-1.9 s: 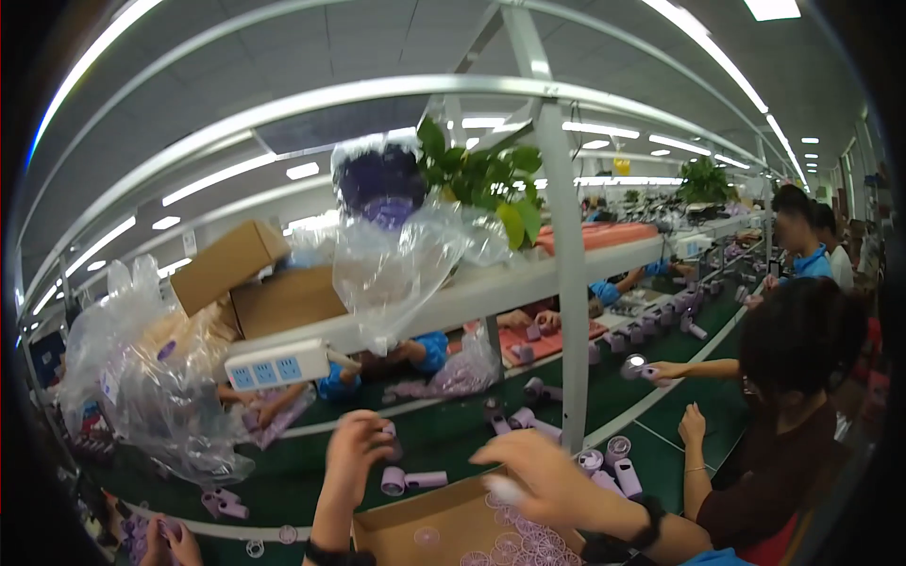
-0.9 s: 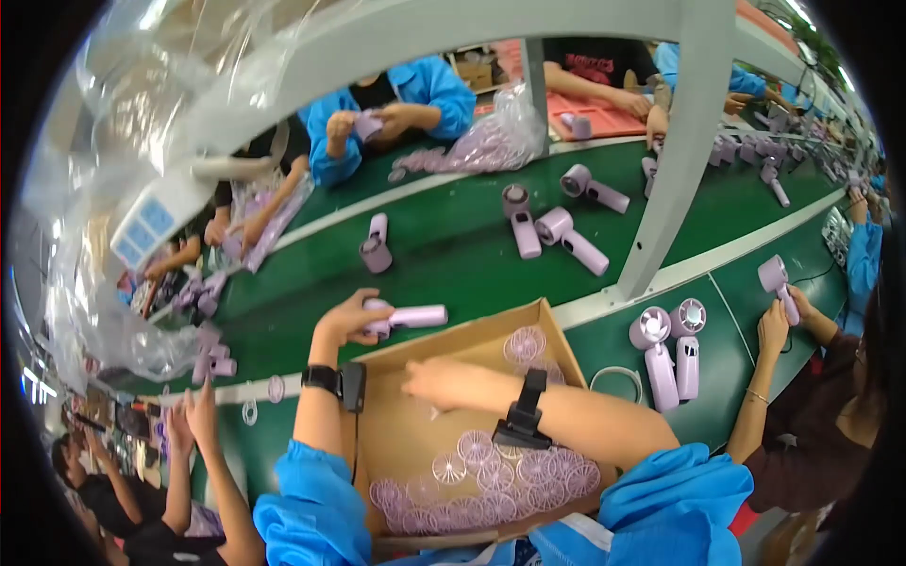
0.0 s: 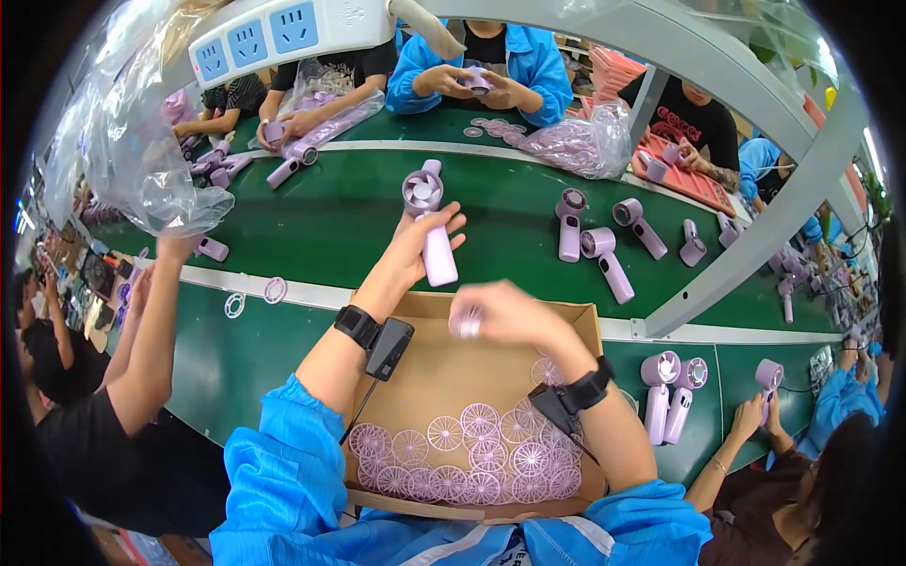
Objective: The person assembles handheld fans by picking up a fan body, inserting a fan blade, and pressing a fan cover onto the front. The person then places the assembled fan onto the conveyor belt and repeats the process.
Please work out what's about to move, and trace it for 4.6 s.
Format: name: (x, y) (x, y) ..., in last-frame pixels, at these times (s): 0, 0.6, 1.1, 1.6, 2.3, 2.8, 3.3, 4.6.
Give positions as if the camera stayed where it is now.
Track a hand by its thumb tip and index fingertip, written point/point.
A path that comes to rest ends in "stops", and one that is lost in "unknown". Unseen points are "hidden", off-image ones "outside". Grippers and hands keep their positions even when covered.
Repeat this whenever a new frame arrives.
lilac handheld fan: (430, 219) (471, 213) (473, 215) (477, 225) (487, 243) (485, 248) (488, 255) (427, 206)
lilac handheld fan: (607, 262) (607, 262) (607, 262) (607, 262) (607, 262) (607, 262) hidden (543, 241)
round lilac fan cover: (466, 323) (525, 229) (523, 221) (525, 224) (507, 228) (505, 229) (509, 227) hidden
left hand: (445, 208)/(433, 193) (508, 232)/(439, 163) (514, 234)/(438, 171) (517, 249)/(449, 181) (510, 253)/(486, 191) (510, 257)/(490, 197) (513, 265)/(503, 206) (495, 265)/(490, 255)
right hand: (468, 328)/(452, 309) (520, 236)/(529, 214) (512, 248)/(530, 211) (515, 252)/(524, 215) (507, 258)/(508, 225) (507, 257)/(506, 227) (520, 243)/(515, 214) (535, 279)/(529, 274)

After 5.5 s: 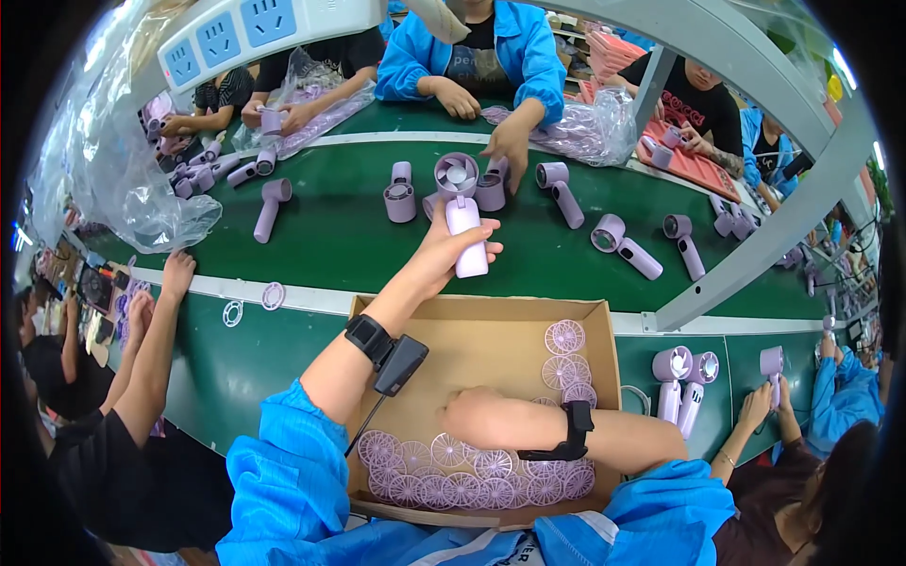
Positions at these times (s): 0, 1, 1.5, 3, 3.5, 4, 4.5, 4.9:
lilac handheld fan: (462, 212) (461, 217) (458, 211) (479, 246) (478, 251) (481, 266) (501, 273) (434, 218)
lilac handheld fan: (684, 243) (684, 243) (684, 243) (684, 243) (684, 243) (684, 243) (684, 243) (617, 238)
left hand: (490, 228)/(466, 198) (500, 224)/(444, 158) (501, 228)/(434, 162) (503, 252)/(483, 185) (505, 256)/(484, 188) (514, 252)/(499, 190) (504, 226)/(517, 199) (448, 224)/(435, 196)
right hand: (468, 425)/(461, 421) (512, 237)/(520, 215) (503, 247)/(505, 214) (507, 248)/(511, 213) (508, 252)/(506, 214) (513, 231)/(513, 192) (530, 214)/(516, 197) (585, 173)/(583, 173)

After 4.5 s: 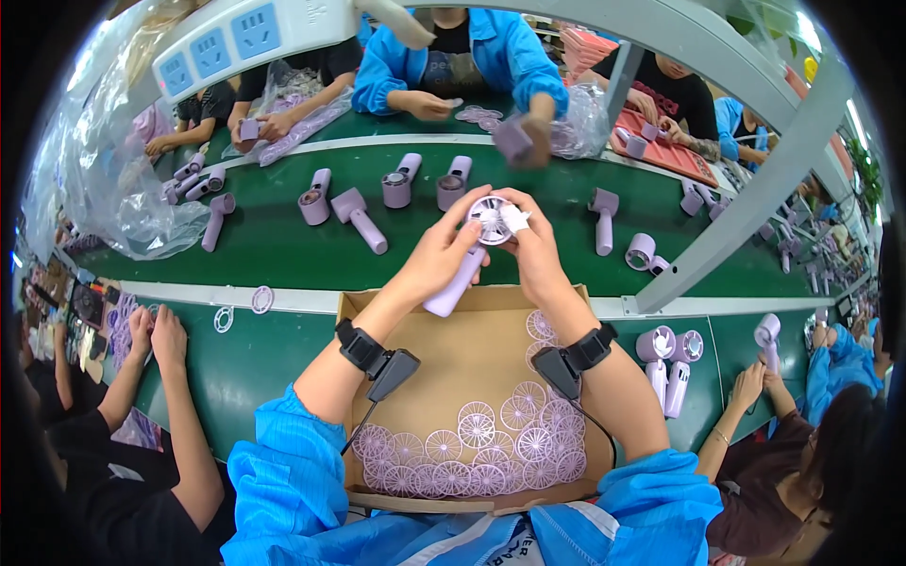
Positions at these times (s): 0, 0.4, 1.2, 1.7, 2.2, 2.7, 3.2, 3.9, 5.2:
lilac handheld fan: (471, 252) (411, 214) (324, 226) stops
lilac handheld fan: (604, 219) (590, 224) (430, 214) (435, 216) (429, 219) (423, 196) (440, 171) (438, 233) (434, 219)
cardboard box of fan covers: (471, 396) (471, 396) (471, 396) (471, 396) (471, 396) (470, 407) (452, 417) (465, 422) (465, 422)
left hand: (479, 219)/(490, 194) (427, 222)/(413, 197) (456, 223)/(458, 220) (463, 222)/(458, 213) (455, 222)/(451, 214) (449, 186)/(450, 192) (469, 167)/(465, 171) (457, 239)/(453, 236) (473, 245)/(393, 184)
right hand: (503, 207)/(490, 192) (556, 166)/(554, 166) (545, 346)/(521, 318) (565, 438)/(514, 405) (508, 473)/(472, 455) (535, 500)/(503, 484) (514, 522)/(486, 511) (515, 349)/(479, 338) (483, 259)/(482, 228)

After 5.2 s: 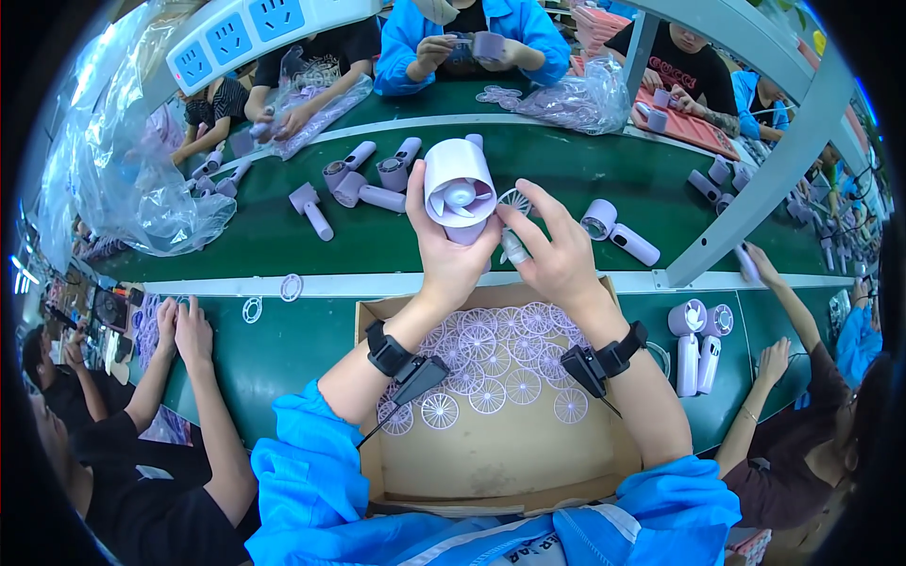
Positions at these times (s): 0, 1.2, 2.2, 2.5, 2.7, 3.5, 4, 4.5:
lilac handheld fan: (460, 195) (503, 225) (517, 242) (531, 244) (517, 238) (428, 220) stops
lilac handheld fan: (619, 232) (619, 232) (619, 232) (619, 232) (619, 232) (468, 206) (476, 223) (472, 222)
left hand: (500, 220)/(417, 163) (511, 243)/(490, 174) (501, 214)/(500, 180) (509, 216)/(516, 185) (495, 209)/(498, 184) (474, 207)/(484, 209) (478, 205)/(465, 193) (477, 198)/(456, 186)
right hand: (511, 234)/(509, 202) (518, 228)/(520, 196) (518, 211)/(507, 182) (537, 205)/(527, 181) (532, 195)/(518, 184) (496, 267)/(493, 239) (477, 326)/(454, 320) (486, 302)/(475, 298)

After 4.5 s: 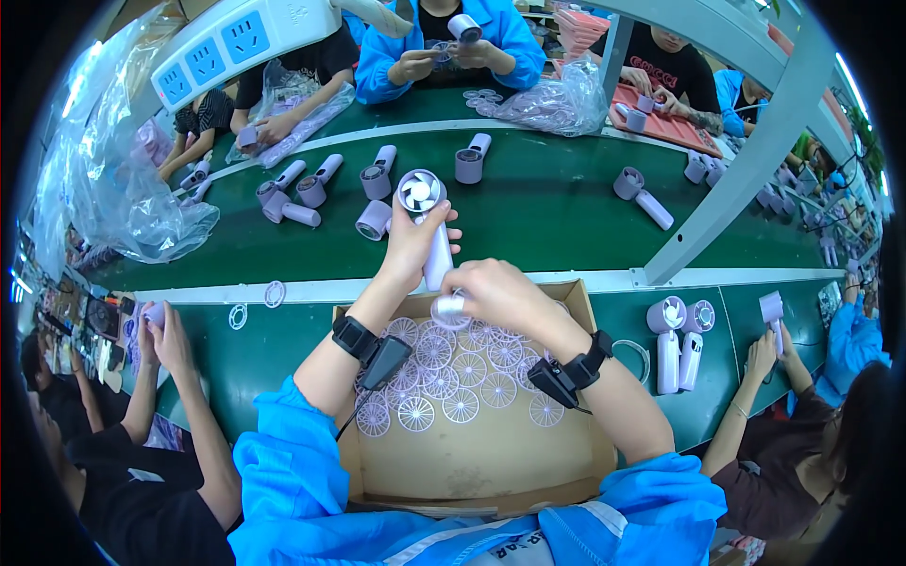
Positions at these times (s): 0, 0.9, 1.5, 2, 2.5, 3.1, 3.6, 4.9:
lilac handheld fan: (428, 224) (428, 224) (432, 209) (431, 210) (426, 217) (453, 231) (457, 237) (454, 225)
round lilac fan cover: (450, 311) (471, 273) (486, 214) (482, 215) (473, 217) (469, 211) (470, 214) (444, 189)
left hand: (447, 203)/(428, 192) (452, 207)/(429, 189) (472, 227)/(414, 164) (466, 223)/(402, 162) (452, 210)/(408, 169) (469, 239)/(460, 173) (470, 243)/(463, 176) (458, 208)/(441, 182)
right hand: (458, 305)/(447, 301) (467, 261)/(459, 245) (501, 223)/(497, 203) (498, 223)/(498, 200) (480, 242)/(478, 207) (482, 241)/(480, 207) (483, 244)/(476, 211) (507, 215)/(500, 210)

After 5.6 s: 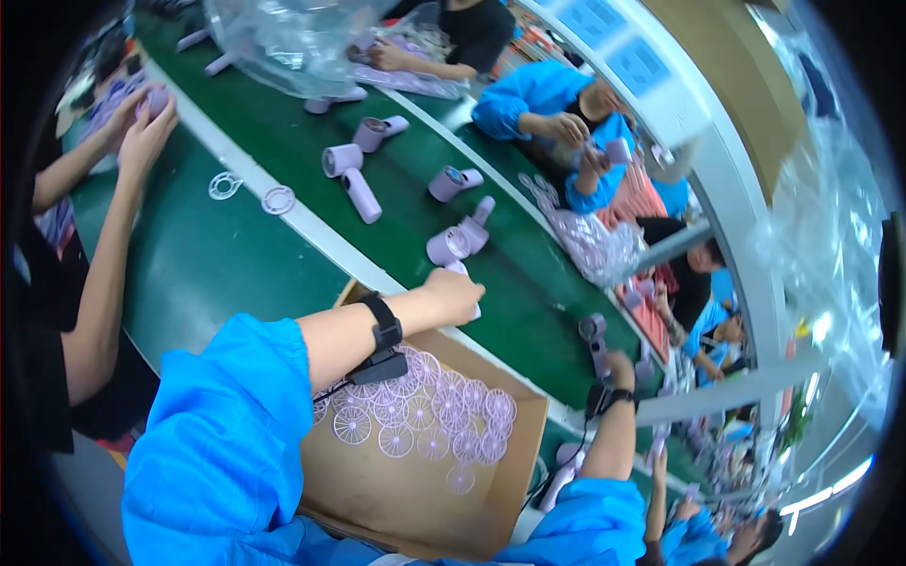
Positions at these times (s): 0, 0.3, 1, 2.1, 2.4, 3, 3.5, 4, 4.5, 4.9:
lilac handheld fan: (596, 342) (586, 346) (489, 258) (516, 268) (518, 269) (515, 273) (525, 295) (527, 298) (522, 306) (519, 305)
left hand: (468, 308)/(470, 296) (491, 318)/(484, 312) (507, 265)/(496, 238) (531, 297)/(526, 217) (532, 297)/(533, 218) (526, 293)/(526, 229) (515, 315)/(539, 262) (521, 317)/(539, 263) (526, 324)/(548, 268) (531, 312)/(550, 272)
right hand: (601, 358)/(602, 358) (582, 357)/(579, 354) (404, 387)/(399, 359) (542, 306)/(541, 293) (539, 304)/(540, 285) (529, 313)/(537, 289) (527, 312)/(553, 292) (534, 316)/(548, 290) (539, 313)/(553, 288) (542, 310)/(562, 281)

